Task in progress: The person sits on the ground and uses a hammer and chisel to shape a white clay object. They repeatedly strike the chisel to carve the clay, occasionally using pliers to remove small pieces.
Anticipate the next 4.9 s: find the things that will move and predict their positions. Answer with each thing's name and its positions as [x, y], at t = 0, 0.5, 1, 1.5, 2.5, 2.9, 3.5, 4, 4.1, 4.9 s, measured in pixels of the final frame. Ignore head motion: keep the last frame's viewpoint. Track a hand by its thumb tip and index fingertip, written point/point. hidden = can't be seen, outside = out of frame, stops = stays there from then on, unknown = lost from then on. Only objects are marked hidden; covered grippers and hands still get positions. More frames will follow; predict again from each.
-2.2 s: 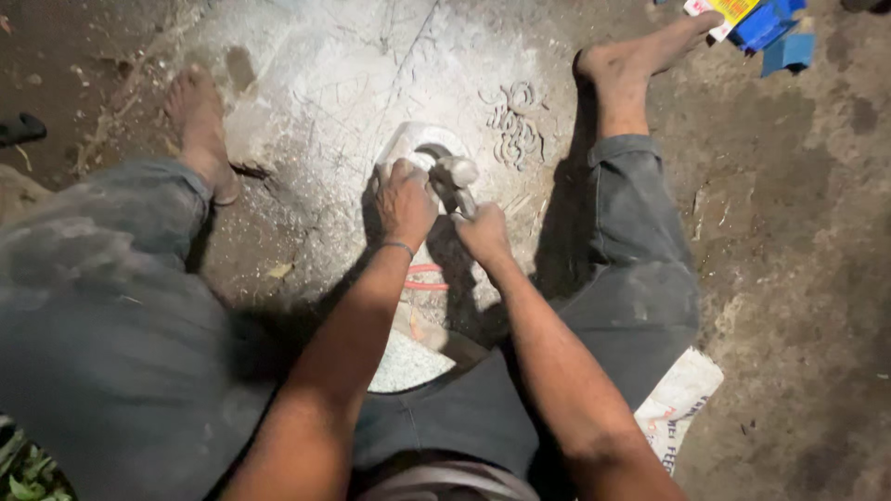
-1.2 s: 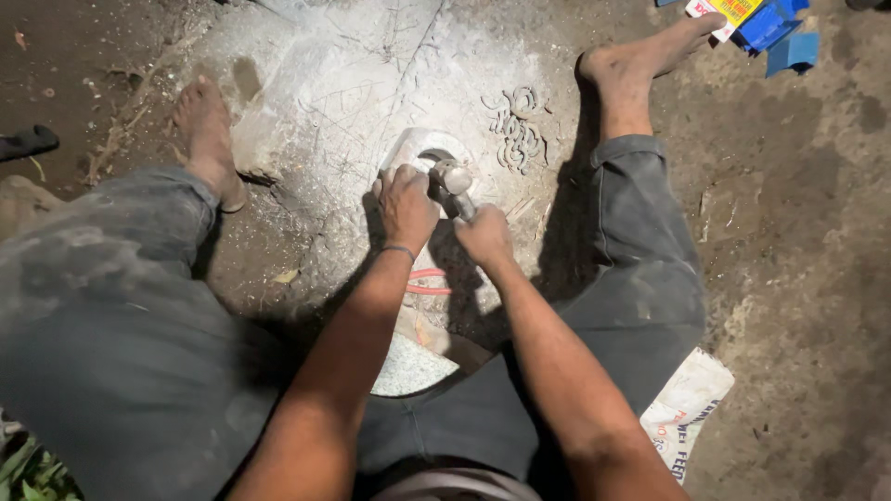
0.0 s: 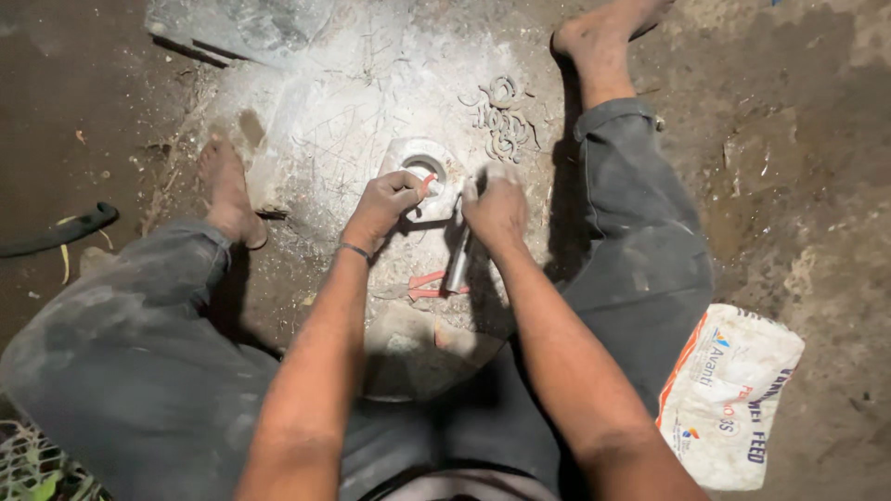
steel-handled hammer: [464, 244] [442, 224] [461, 212] [497, 181] [458, 175] [458, 184] [457, 183] [454, 176] [470, 165] [503, 169]
small copper-colored chisel piece: [427, 182] [424, 170] [421, 160] [425, 170] [422, 176] hidden hidden hidden hidden [446, 172]
left hand: [426, 191]/[424, 194] [429, 154]/[428, 163] [417, 158]/[414, 160] [420, 182]/[417, 168] [420, 177]/[405, 165] [420, 185]/[410, 168] [426, 186]/[409, 168] [418, 188]/[408, 168] [416, 188]/[406, 168] [441, 182]/[440, 176]
right hand: [464, 187]/[477, 178] [432, 162]/[444, 166] [449, 197]/[471, 215] [486, 186]/[490, 196] [443, 185]/[462, 194] [446, 197]/[464, 199] [450, 201]/[472, 206] [447, 196]/[467, 203] [455, 190]/[471, 201] [483, 181]/[499, 195]

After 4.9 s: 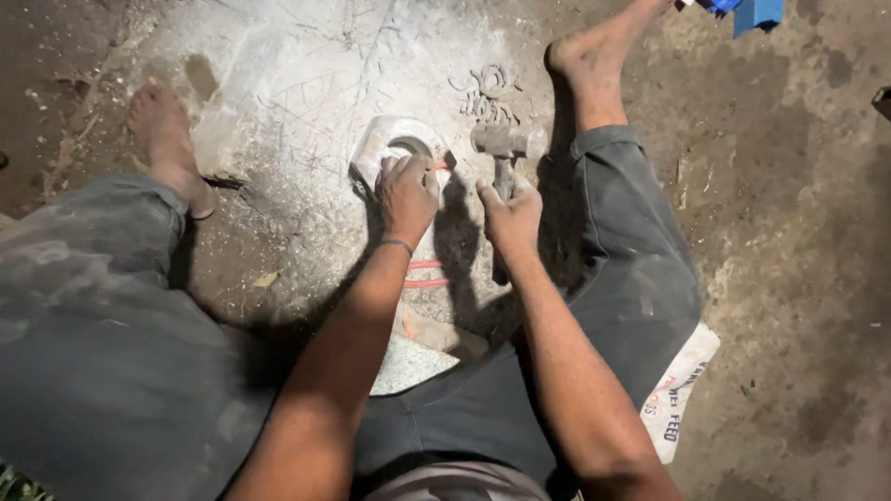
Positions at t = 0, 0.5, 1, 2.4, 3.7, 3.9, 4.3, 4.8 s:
steel-handled hammer: [503, 170] [464, 184] [495, 180] [495, 168] [472, 181] [547, 163] [512, 155] [471, 180]
right hand: [481, 179]/[495, 196] [453, 193]/[467, 189] [475, 197]/[483, 180] [468, 184]/[482, 207] [463, 200]/[479, 206] [498, 182]/[504, 174] [486, 183]/[497, 189] [459, 204]/[478, 215]

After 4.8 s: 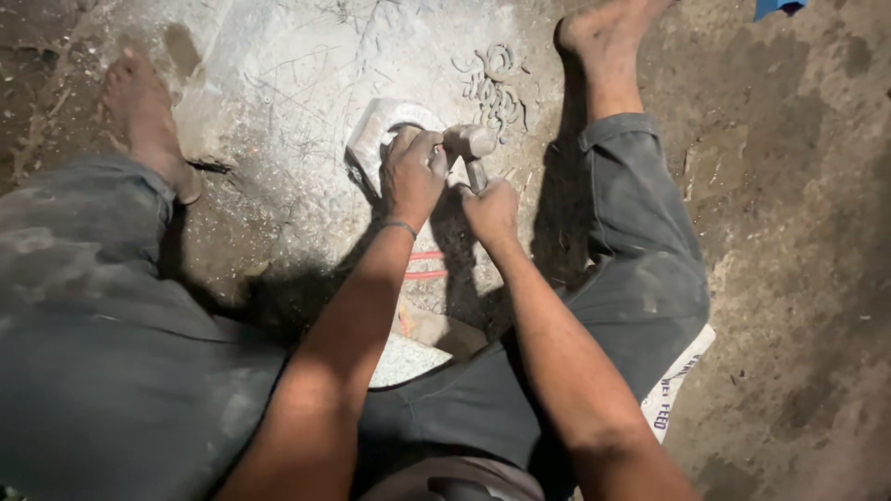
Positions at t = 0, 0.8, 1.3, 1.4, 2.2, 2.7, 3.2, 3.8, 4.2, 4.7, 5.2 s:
steel-handled hammer: [475, 164] [539, 140] [528, 136] [518, 142] [487, 187] [472, 240] stops
small copper-colored chisel piece: [448, 140] [449, 141] [436, 143] [437, 143] [441, 141] [448, 145] [432, 148] [423, 158] [442, 141] stops
left hand: [441, 153]/[440, 144] [429, 150]/[431, 141] [433, 147]/[431, 145] [432, 146]/[430, 144] [424, 148]/[429, 142] [435, 160]/[438, 161] [371, 114]/[370, 113] stops
right hand: [462, 189]/[481, 200] [500, 165]/[507, 156] [493, 155]/[502, 168] [501, 175]/[503, 170] [470, 207]/[488, 210] [451, 152]/[456, 146] [430, 151]/[439, 144] [424, 159]/[432, 153] [443, 146]/[447, 135] [444, 155]/[444, 140] [430, 173]/[442, 168]

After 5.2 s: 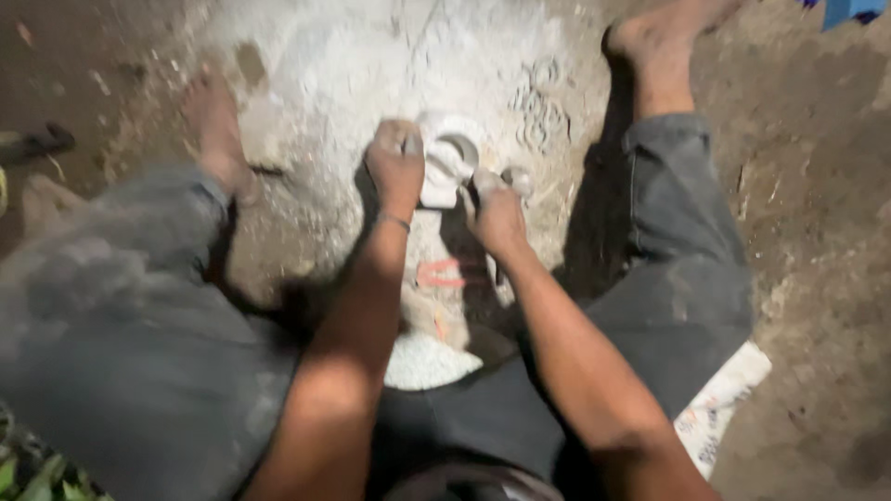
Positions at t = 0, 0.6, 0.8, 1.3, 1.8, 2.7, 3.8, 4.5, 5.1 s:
steel-handled hammer: [512, 188] [512, 188] [512, 188] [505, 227] [504, 207] [542, 160] [604, 141] [507, 184] [512, 181]
left hand: [413, 132]/[413, 130] [460, 166]/[475, 154] [471, 161]/[479, 150] [462, 154]/[466, 144] [469, 167]/[468, 154] [467, 162]/[464, 155] [467, 158]/[465, 150] stops
right hand: [462, 189]/[474, 185] [481, 166]/[484, 165] [485, 163]/[486, 160] [512, 187]/[531, 193] [490, 209]/[508, 217] [518, 171]/[521, 188] [550, 178]/[546, 185] [485, 193]/[498, 202] [502, 189]/[512, 192]

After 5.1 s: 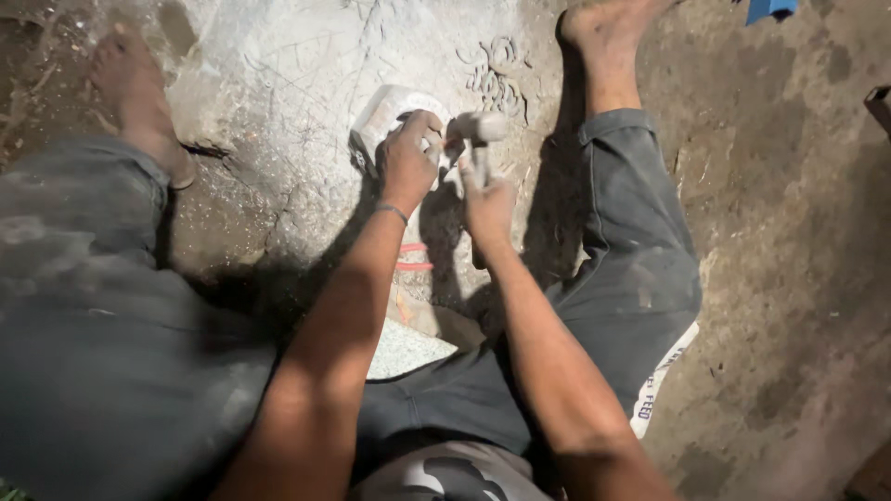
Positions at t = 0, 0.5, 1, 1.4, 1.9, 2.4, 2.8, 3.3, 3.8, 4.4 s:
steel-handled hammer: [479, 156] [488, 152] [496, 144] [474, 153] [549, 115] [544, 116] [489, 134] [497, 165] [491, 273] [491, 273]
small copper-colored chisel piece: [448, 143] [450, 136] [452, 130] [440, 134] [441, 131] [443, 127] [445, 124] [446, 121] [475, 142] hidden
left hand: [438, 135]/[436, 122] [433, 142]/[435, 123] [434, 136]/[435, 124] [432, 136]/[434, 123] [435, 133]/[430, 134] [437, 135]/[432, 137] [433, 142]/[433, 132] [432, 130]/[428, 131] [463, 161]/[467, 165] [379, 127]/[372, 82]
right hand: [468, 164]/[479, 167] [469, 178]/[484, 196] [465, 166]/[480, 189] [457, 177]/[473, 193] [497, 149]/[507, 154] [498, 151]/[507, 162] [471, 165]/[486, 182] [474, 177]/[481, 194] [480, 154]/[476, 142] [456, 186]/[443, 156]

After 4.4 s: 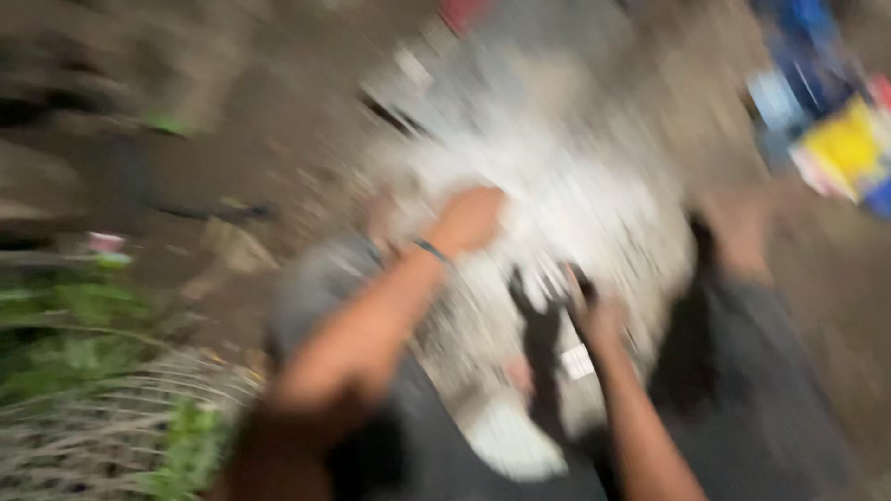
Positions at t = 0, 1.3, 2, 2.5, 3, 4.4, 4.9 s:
red-handled pliers: [519, 373] [519, 373] [519, 373] [513, 348] [524, 321] [556, 248] [554, 233]
small copper-colored chisel piece: hidden hidden [591, 217] [563, 153] [548, 165] hidden [544, 171]
left hand: [538, 212]/[541, 186] [524, 231]/[529, 222] [575, 228]/[584, 230] [560, 139]/[577, 176] [551, 139]/[569, 162] [573, 173]/[571, 172] [564, 141]/[571, 158]
right hand: [573, 291]/[568, 265] [576, 264]/[586, 266] [605, 240]/[616, 242] [523, 351]/[531, 334] [523, 335]/[527, 321] [542, 260]/[549, 247] [538, 261]/[539, 257]

